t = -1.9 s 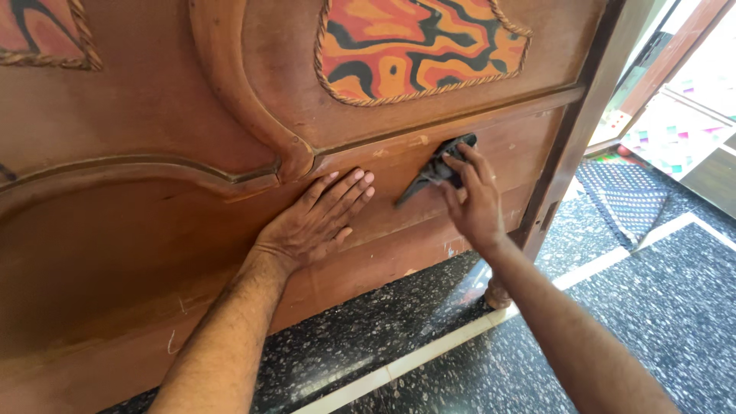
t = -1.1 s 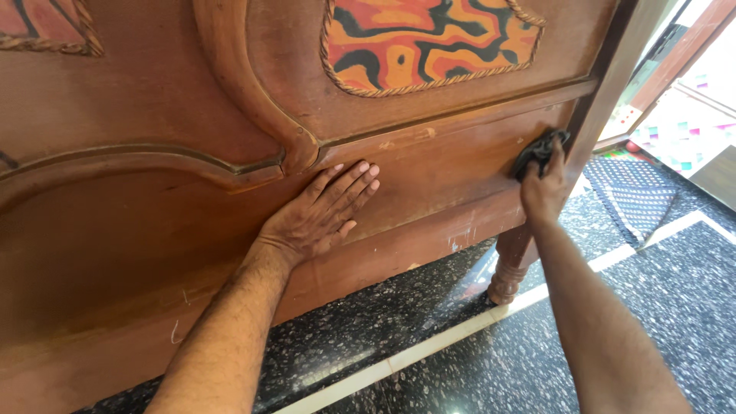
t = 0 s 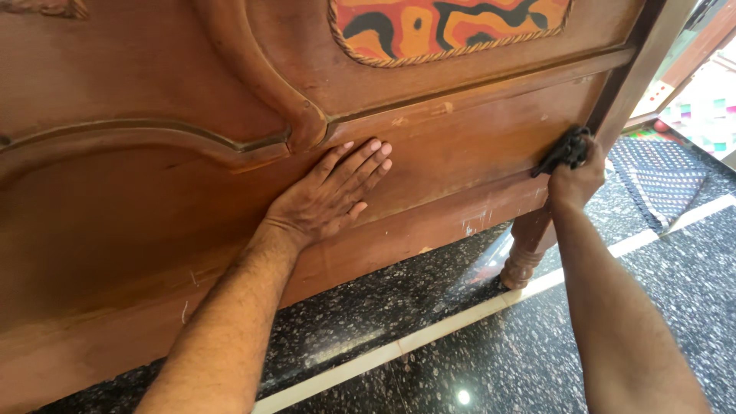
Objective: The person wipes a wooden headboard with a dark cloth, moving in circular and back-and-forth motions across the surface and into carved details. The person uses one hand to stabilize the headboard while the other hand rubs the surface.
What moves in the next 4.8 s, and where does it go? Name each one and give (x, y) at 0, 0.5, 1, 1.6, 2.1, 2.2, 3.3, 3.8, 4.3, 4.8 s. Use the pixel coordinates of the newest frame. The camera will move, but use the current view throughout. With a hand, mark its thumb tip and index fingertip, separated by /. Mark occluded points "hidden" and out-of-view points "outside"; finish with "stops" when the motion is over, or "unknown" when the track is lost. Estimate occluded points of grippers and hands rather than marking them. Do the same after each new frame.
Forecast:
dark cloth: (567, 151) (490, 178) (415, 199) (430, 190) (487, 181) (490, 189) (412, 192) (407, 196) (393, 205) (429, 198)
right hand: (570, 159)/(580, 136) (482, 188)/(504, 168) (404, 213)/(418, 198) (438, 207)/(435, 179) (482, 196)/(487, 171) (485, 194)/(500, 178) (407, 203)/(424, 185) (400, 212)/(413, 182) (392, 220)/(393, 196) (426, 210)/(431, 188)

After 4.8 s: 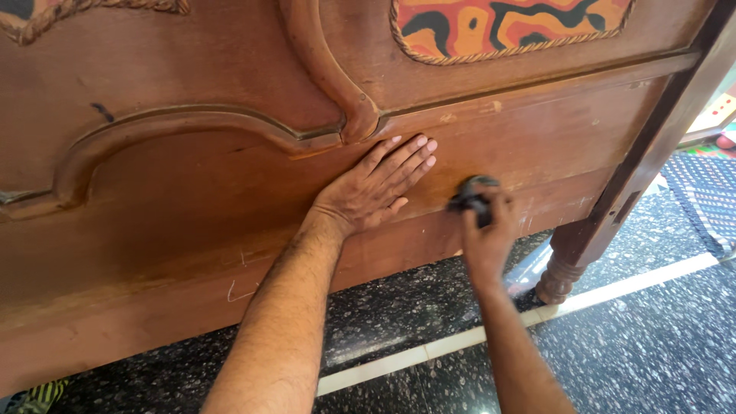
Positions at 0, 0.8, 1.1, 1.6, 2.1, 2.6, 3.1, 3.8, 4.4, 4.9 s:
dark cloth: (474, 199) (438, 203) (458, 194) (432, 210) (468, 196) (468, 200) (485, 189) (479, 191) (478, 196) (411, 221)
right hand: (470, 210)/(476, 189) (426, 223)/(430, 197) (454, 210)/(450, 190) (424, 228)/(414, 204) (459, 218)/(456, 188) (467, 220)/(471, 191) (481, 207)/(489, 179) (474, 214)/(483, 175) (475, 215)/(484, 179) (432, 242)/(412, 213)

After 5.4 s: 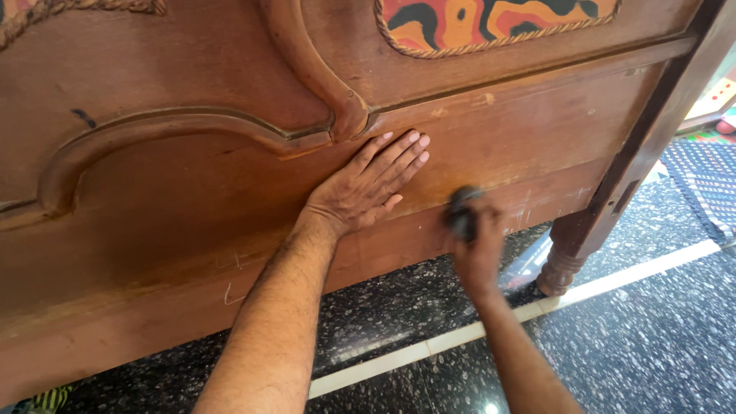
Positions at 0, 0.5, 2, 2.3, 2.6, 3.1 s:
dark cloth: (462, 213) (360, 257) (482, 172) (567, 137) (614, 129) (679, 27)
right hand: (459, 231)/(465, 204) (365, 275)/(357, 263) (476, 189)/(474, 165) (561, 156)/(561, 129) (619, 139)/(626, 113) (674, 53)/(685, 25)

